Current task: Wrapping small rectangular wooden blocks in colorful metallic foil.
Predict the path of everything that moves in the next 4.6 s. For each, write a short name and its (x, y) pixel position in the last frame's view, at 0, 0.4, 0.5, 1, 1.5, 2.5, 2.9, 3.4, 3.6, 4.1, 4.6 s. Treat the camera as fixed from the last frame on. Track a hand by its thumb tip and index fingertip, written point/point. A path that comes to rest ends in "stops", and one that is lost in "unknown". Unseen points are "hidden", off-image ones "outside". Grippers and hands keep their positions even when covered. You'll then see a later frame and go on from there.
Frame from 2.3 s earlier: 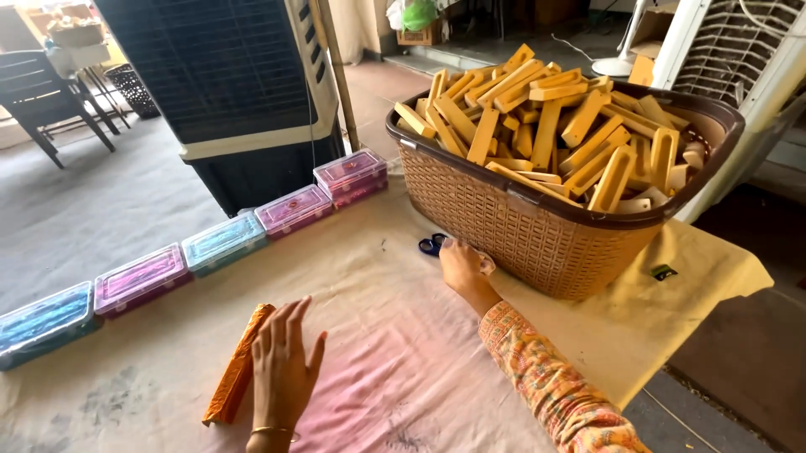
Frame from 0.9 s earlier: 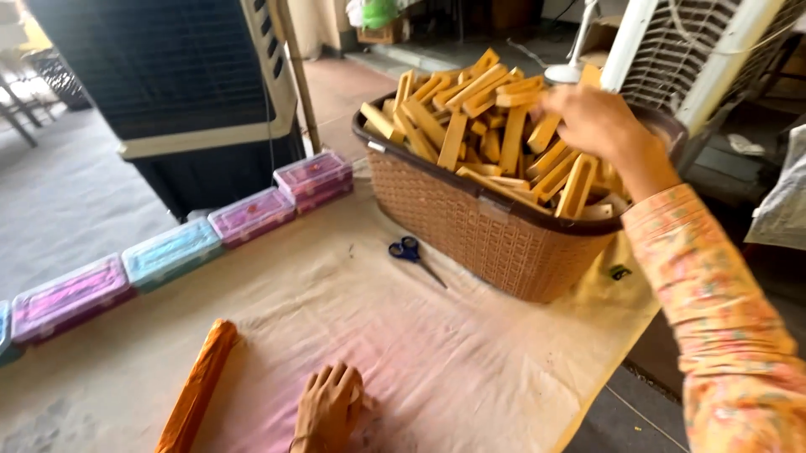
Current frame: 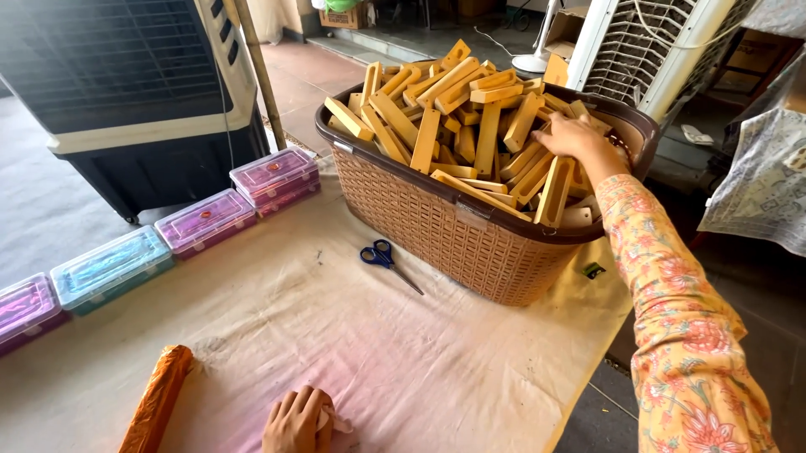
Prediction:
slotted wooden block: hidden hidden hidden (526, 117) (308, 351) (305, 362) (305, 362) (305, 362) (305, 362) (324, 305) (323, 309)
slotted wooden block: hidden hidden hidden hidden hidden hidden hidden (323, 272) (261, 381) stops
small pale pink cloth: (335, 419) (338, 418) (339, 419) (340, 415) (234, 404) (251, 402) (209, 407) (172, 418) (182, 414) (258, 376) (331, 329)
left hand: (326, 411)/(327, 402) (329, 411)/(329, 400) (329, 411)/(329, 400) (331, 408)/(330, 400) (227, 413)/(225, 402) (236, 408)/(232, 401) (209, 412)/(189, 400) (175, 421)/(143, 429) (190, 413)/(153, 429) (262, 383)/(240, 380) (327, 383)/(266, 357)
right hand: (531, 132)/(550, 116) (527, 134)/(545, 129) (526, 138)/(547, 132) (554, 90)/(560, 70) (337, 379)/(334, 374) (498, 163)/(499, 134) unknown

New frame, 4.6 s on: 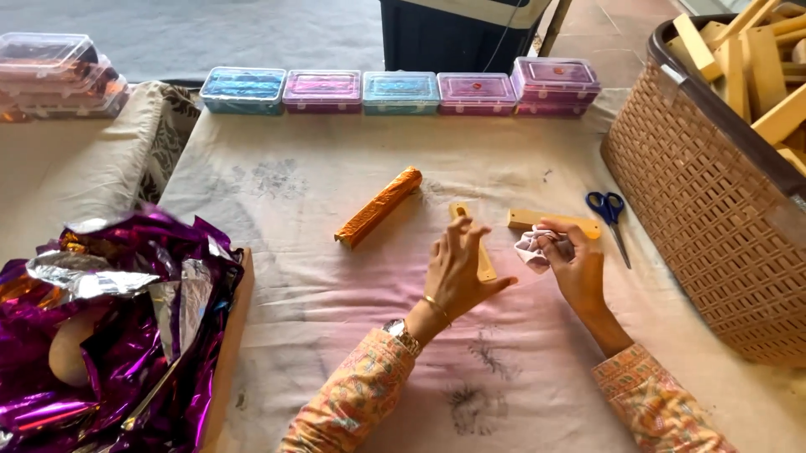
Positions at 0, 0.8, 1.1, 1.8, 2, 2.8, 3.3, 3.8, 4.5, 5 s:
small pale pink cloth: (540, 248) (490, 243) (481, 236) (450, 257) (487, 235) (459, 258) (457, 261) (477, 253) (448, 257) (464, 256)
left hand: (515, 284)/(487, 229) (454, 284)/(434, 238) (453, 282)/(432, 245) (451, 281)/(434, 245) (452, 281)/(433, 246) (447, 280)/(432, 245) (447, 277)/(431, 245) (450, 281)/(434, 246) (455, 281)/(437, 245) (456, 281)/(436, 246)
right hand: (539, 242)/(540, 225) (483, 275)/(476, 257) (479, 263)/(467, 246) (461, 279)/(451, 258) (486, 262)/(474, 243) (464, 280)/(460, 262) (472, 272)/(467, 258) (482, 267)/(473, 254) (476, 277)/(454, 255) (479, 267)/(463, 255)

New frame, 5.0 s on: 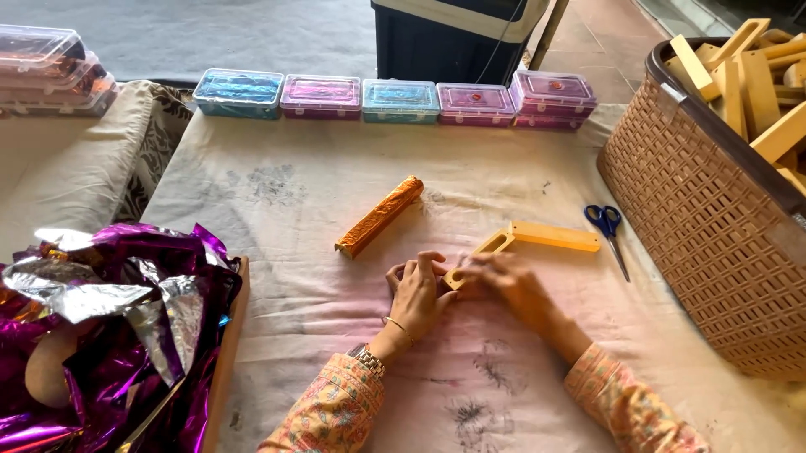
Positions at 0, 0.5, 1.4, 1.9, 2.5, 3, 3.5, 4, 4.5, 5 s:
small pale pink cloth: (467, 268) (486, 247) (489, 242) (475, 257) (504, 233) (500, 243) (496, 243) (502, 241) (501, 244) (497, 249)
left hand: (459, 293)/(439, 258) (462, 294)/(439, 258) (458, 293)/(439, 257) (457, 291)/(439, 256) (464, 287)/(445, 266) (447, 287)/(440, 255) stops
right hand: (482, 278)/(466, 267) (491, 272)/(474, 256) (489, 269)/(476, 252) (483, 277)/(471, 259) (509, 258)/(498, 240) (502, 263)/(490, 247) (494, 267)/(486, 252) stops

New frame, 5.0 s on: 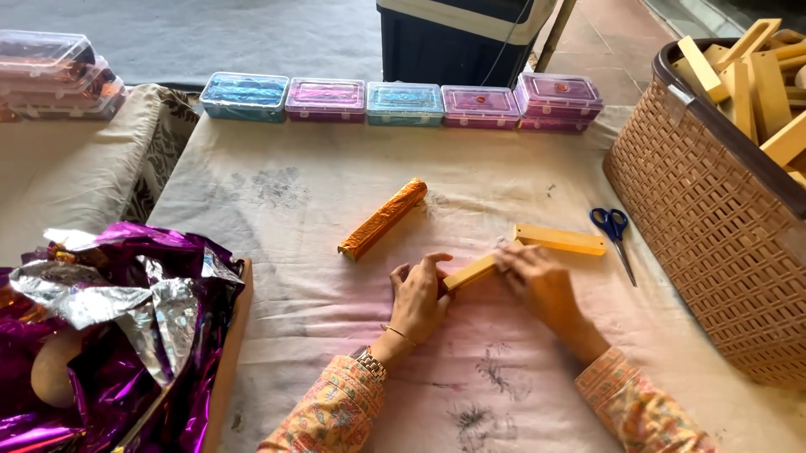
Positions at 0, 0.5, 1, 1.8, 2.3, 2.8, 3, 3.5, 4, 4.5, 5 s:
small pale pink cloth: (501, 250) (497, 259) (512, 244) (454, 280) (467, 275) (490, 254) (467, 270) (455, 275) (451, 276) (454, 272) (447, 278)
left hand: (450, 290)/(447, 257) (451, 290)/(447, 256) (464, 286)/(454, 278) (460, 293)/(446, 263) (465, 296)/(443, 259) (462, 298)/(444, 257) (461, 296)/(443, 256) (460, 293)/(443, 256) (458, 294)/(443, 256) (463, 293)/(447, 263) (442, 281)/(436, 262)
right hand: (502, 271)/(494, 256) (502, 275)/(491, 261) (516, 261)/(508, 244) (470, 302)/(461, 284) (484, 289)/(471, 276) (491, 277)/(482, 265) (475, 288)/(468, 269) (472, 293)/(461, 276) (467, 295)/(458, 275) (471, 294)/(458, 277) (466, 299)/(455, 279)

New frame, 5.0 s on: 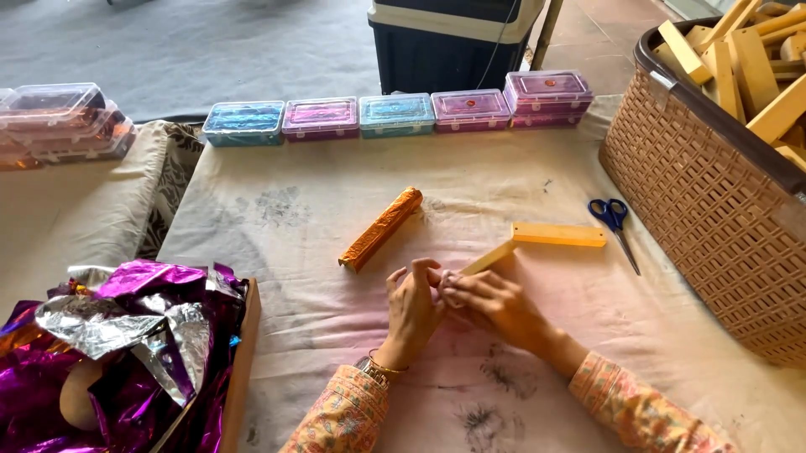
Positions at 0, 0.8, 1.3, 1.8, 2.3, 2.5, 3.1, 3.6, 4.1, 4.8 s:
small pale pink cloth: (447, 282) (477, 264) (468, 269) (468, 269) (470, 292) (501, 268) (499, 264) (477, 277) (459, 271) (501, 246)
left hand: (444, 285)/(436, 266) (452, 291)/(441, 260) (453, 290)/(442, 260) (453, 290)/(447, 259) (469, 302)/(452, 261) (468, 303)/(454, 263) (468, 302)/(451, 264) (466, 301)/(449, 263) (466, 302)/(447, 262) (470, 302)/(453, 267)
right hand: (468, 301)/(455, 282) (490, 279)/(477, 259) (485, 283)/(471, 267) (486, 283)/(473, 270) (477, 292)/(473, 282) (499, 274)/(495, 265) (504, 276)/(495, 263) (484, 289)/(477, 262) (479, 294)/(462, 275) (498, 268)/(494, 260)

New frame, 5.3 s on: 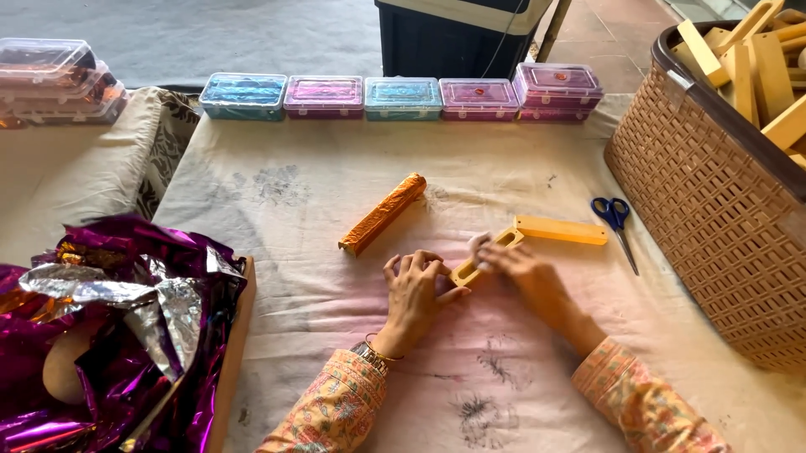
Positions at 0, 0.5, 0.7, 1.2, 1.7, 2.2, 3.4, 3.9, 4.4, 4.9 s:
small pale pink cloth: (481, 249) (500, 251) (512, 260) (484, 260) (501, 245) (498, 237) (451, 268) (510, 229) (504, 239) (502, 237)
left hand: (466, 292)/(445, 271) (467, 292)/(447, 270) (465, 291)/(451, 268) (462, 289)/(444, 269) (463, 287)/(441, 266) (463, 286)/(443, 267) (447, 279)/(443, 251) (454, 289)/(470, 255) (457, 287)/(444, 242) (456, 286)/(442, 240)
right hand: (499, 271)/(482, 255) (501, 272)/(493, 260) (508, 261)/(508, 248) (491, 277)/(476, 263) (503, 266)/(489, 252) (501, 263)/(484, 244) (471, 286)/(455, 267) (517, 254)/(502, 236) (503, 262)/(495, 248) (504, 261)/(493, 243)

